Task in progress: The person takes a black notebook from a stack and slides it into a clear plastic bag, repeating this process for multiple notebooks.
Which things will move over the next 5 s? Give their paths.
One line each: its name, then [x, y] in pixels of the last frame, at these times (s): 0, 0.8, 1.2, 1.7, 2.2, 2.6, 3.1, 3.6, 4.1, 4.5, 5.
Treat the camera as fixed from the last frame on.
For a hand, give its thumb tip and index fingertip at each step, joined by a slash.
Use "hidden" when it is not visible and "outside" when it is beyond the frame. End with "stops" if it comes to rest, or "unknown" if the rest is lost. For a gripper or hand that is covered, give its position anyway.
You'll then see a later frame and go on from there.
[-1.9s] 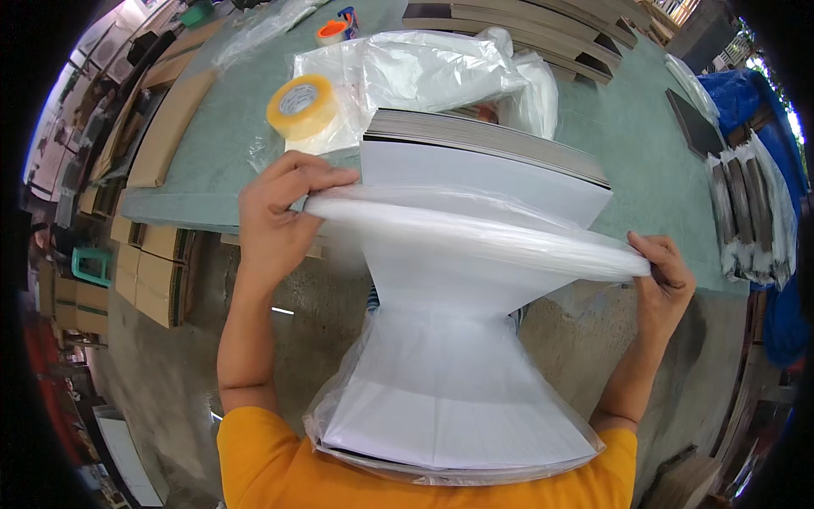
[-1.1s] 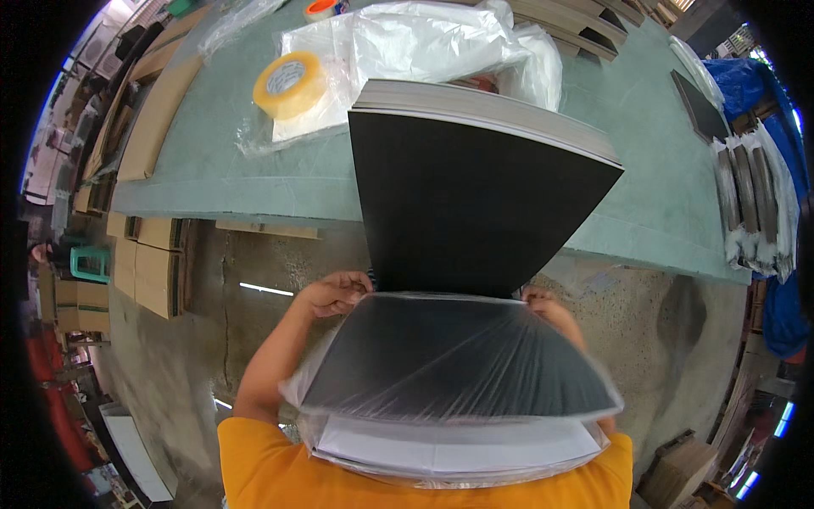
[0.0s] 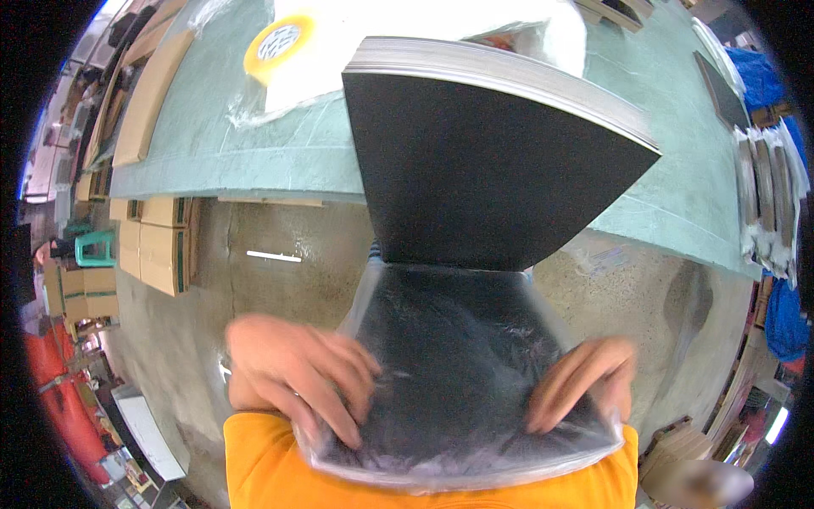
thin black and white board: [458, 369] [449, 324] [446, 321] [444, 320] [472, 381] stops
clear plastic bag: [458, 375] [445, 327] [442, 323] [440, 323] [471, 385] stops
clear plastic bag: hidden [468, 4] [477, 6] outside [472, 259] [464, 212] [503, 244] [495, 271] [542, 279] [530, 336] [485, 269]
left hand: [336, 395]/[364, 395] [552, 11]/outside outside unknown
right hand: [596, 387]/[544, 397] [457, 303]/[449, 282] [457, 299]/[449, 280] [459, 295]/[453, 278] [531, 270]/[521, 228] [534, 254]/[528, 252] [663, 246]/[645, 237] [593, 235]/[578, 241] [569, 300]/[586, 235] [575, 336]/[544, 346] [574, 306]/[573, 296]

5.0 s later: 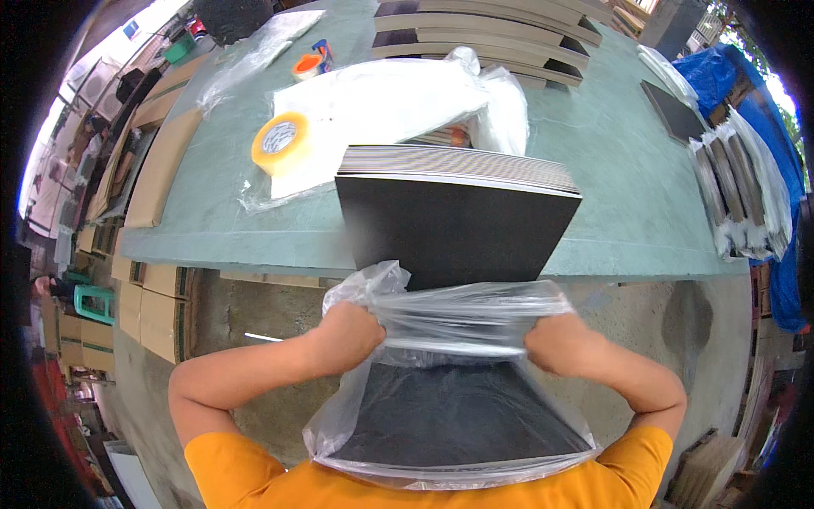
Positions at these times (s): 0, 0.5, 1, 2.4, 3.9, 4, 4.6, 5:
thin black and white board: [454, 239] [451, 266] [446, 341] [451, 410] stops
clear plastic bag: [458, 321] [434, 228] [448, 321] [451, 414] stops
clear plastic bag: hidden [356, 312] hidden [354, 316] [478, 300] [473, 301] [492, 295] [486, 287]
left hand: [366, 339]/[365, 339] [296, 201]/[294, 166] [304, 308]/[327, 278] [471, 314]/[476, 290] [440, 293]/[421, 300] [451, 304]/[432, 305] [441, 289]/[431, 292] [454, 302]/[444, 303]
right hand: [539, 340]/[538, 332] [568, 240]/[559, 196] [590, 317]/[570, 302] [437, 345]/[432, 325] [552, 265]/[551, 276] [524, 304]/[522, 312] [523, 294]/[514, 295] [502, 287]/[494, 302]

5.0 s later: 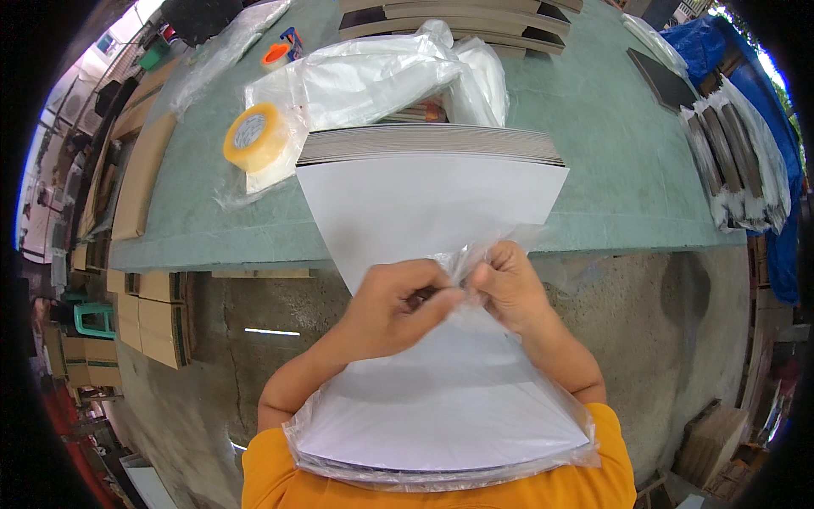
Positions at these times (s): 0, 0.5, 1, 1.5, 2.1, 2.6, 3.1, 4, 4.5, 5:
thin black and white board: [430, 219] [430, 219] [430, 219] [430, 219] [427, 259] [459, 309] [459, 340] [429, 336] [422, 340] [443, 404]
clear plastic bag: [473, 270] [507, 316] [554, 331] [470, 296] [417, 229] [452, 320] [456, 353] [430, 342] [422, 346] [443, 409]
clear plastic bag: hidden hidden hidden hidden hidden hidden hidden [388, 86] [400, 43] [415, 303]
left hand: [436, 290]/[425, 292] [471, 339]/[470, 316] [403, 335]/[416, 340] [365, 359]/[352, 345] [285, 231]/[308, 190] [324, 325]/[345, 308] [322, 347]/[341, 339] [420, 65]/[412, 58] outside [426, 316]/[421, 314]
right hand: [487, 272]/[480, 288] [499, 316]/[500, 248] [550, 428]/[513, 424] [567, 256]/[569, 238] [606, 228]/[597, 201] [575, 305]/[563, 294] [570, 305]/[550, 306] [444, 357]/[424, 349] [442, 354]/[424, 345] [442, 318]/[449, 304]

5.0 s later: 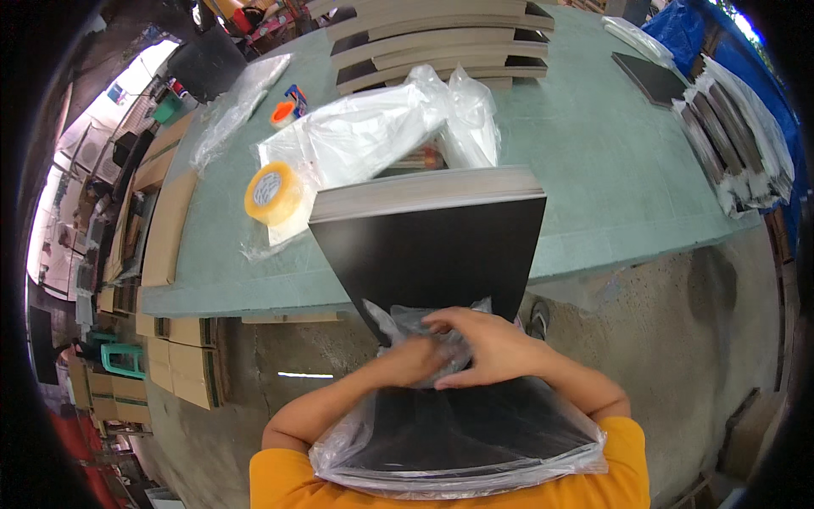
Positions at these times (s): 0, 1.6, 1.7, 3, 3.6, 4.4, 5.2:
thin black and white board: [432, 261] [432, 261] [432, 261] [426, 301] [468, 360] [460, 425] [455, 399]
clear plastic bag: [426, 337] [475, 316] [471, 319] [414, 276] [468, 364] [461, 430] [456, 404]
left hand: [438, 348]/[436, 347] [439, 310]/[442, 300] [430, 303]/[436, 296] [300, 286]/[316, 238] [377, 360]/[386, 350] [397, 366]/[400, 356] [388, 63]/[377, 61]
right hand: [449, 349]/[456, 335] [526, 246]/[510, 261] [503, 282]/[486, 293] [582, 253]/[561, 215] [518, 337]/[512, 337] [486, 377]/[481, 362] [472, 406]/[450, 395]

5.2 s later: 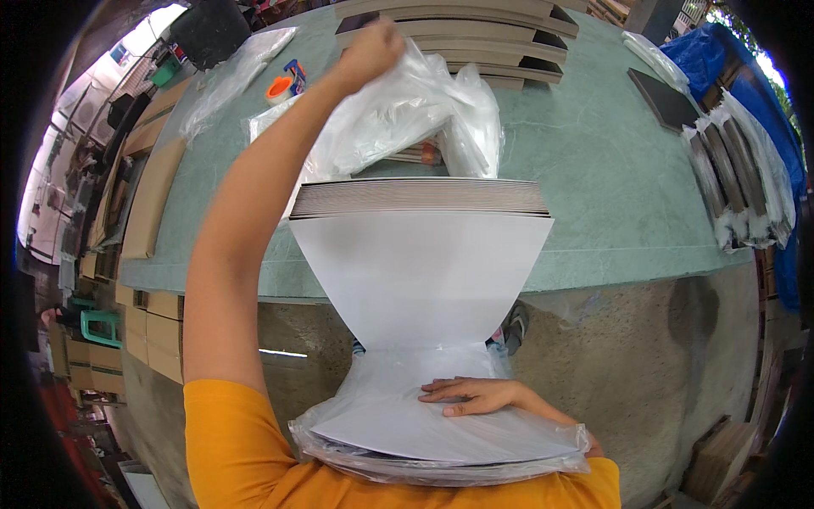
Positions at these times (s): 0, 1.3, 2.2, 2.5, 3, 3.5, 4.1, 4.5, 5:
thin black and white board: [430, 405] [437, 439] stops
clear plastic bag: [430, 410] [437, 443] stops
thin black and white board: [422, 277] [422, 277] [422, 277] [422, 277] [422, 277] [422, 277] [422, 277] [422, 277] [422, 301]
clear plastic bag: [388, 108] [403, 348] [371, 347] [358, 350] [365, 314] [462, 348] [431, 403] [458, 347] [391, 296]
left hand: [398, 48]/[387, 44] [348, 270]/[341, 293] [302, 269]/[297, 286] [293, 267]/[289, 278] [420, 339]/[410, 333] [440, 380]/[439, 356] [295, 388]/[325, 366] [349, 384]/[337, 373] [283, 275]/[294, 244]
right hand: [446, 414]/[425, 399] [500, 311]/[479, 285] [460, 323]/[445, 302] [452, 342]/[444, 338] [449, 316]/[449, 325] [453, 348]/[453, 308] [463, 395]/[438, 400] [521, 315]/[516, 293] [573, 289]/[559, 250]

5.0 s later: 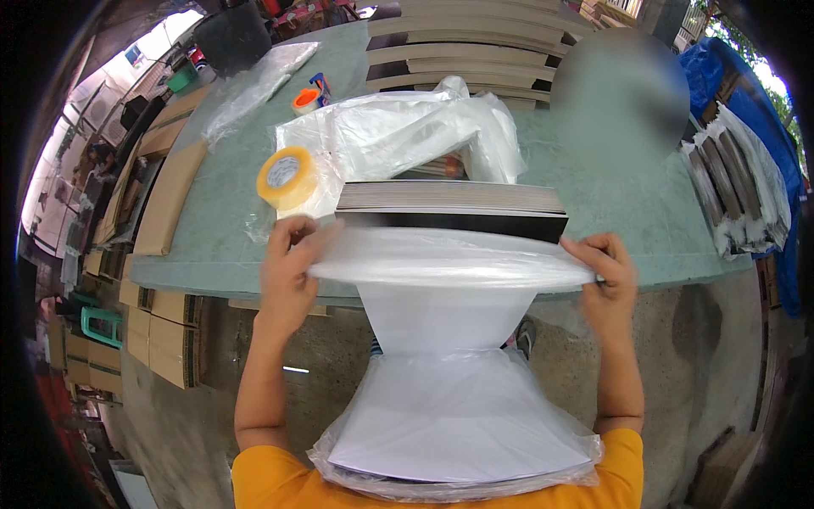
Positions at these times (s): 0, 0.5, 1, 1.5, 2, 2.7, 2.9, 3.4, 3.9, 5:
thin black and white board: [449, 295] [462, 385] [458, 420] [442, 400] [441, 420] [461, 427] stops
clear plastic bag: [452, 258] [466, 389] [458, 424] [442, 403] [442, 424] [461, 430] stops
clear plastic bag: hidden hidden hidden [409, 138] [364, 207] [430, 289] [439, 293] [437, 294] [432, 321] [436, 321]
left hand: [319, 266]/[334, 236] [376, 358]/[381, 353] [413, 403]/[426, 392] [441, 100]/[437, 92] [378, 288]/[372, 268] [367, 260]/[377, 251] [389, 277]/[380, 254] [462, 317]/[466, 278] [282, 278]/[286, 276] [365, 275]/[355, 278]
right hand: [585, 282]/[573, 244] [514, 345]/[513, 340] [468, 423]/[440, 415] [449, 396]/[432, 386] [465, 377]/[455, 369] [506, 315]/[492, 301] [501, 317]/[492, 299] [488, 328]/[492, 323] [563, 298]/[555, 298] [538, 290]/[523, 294]

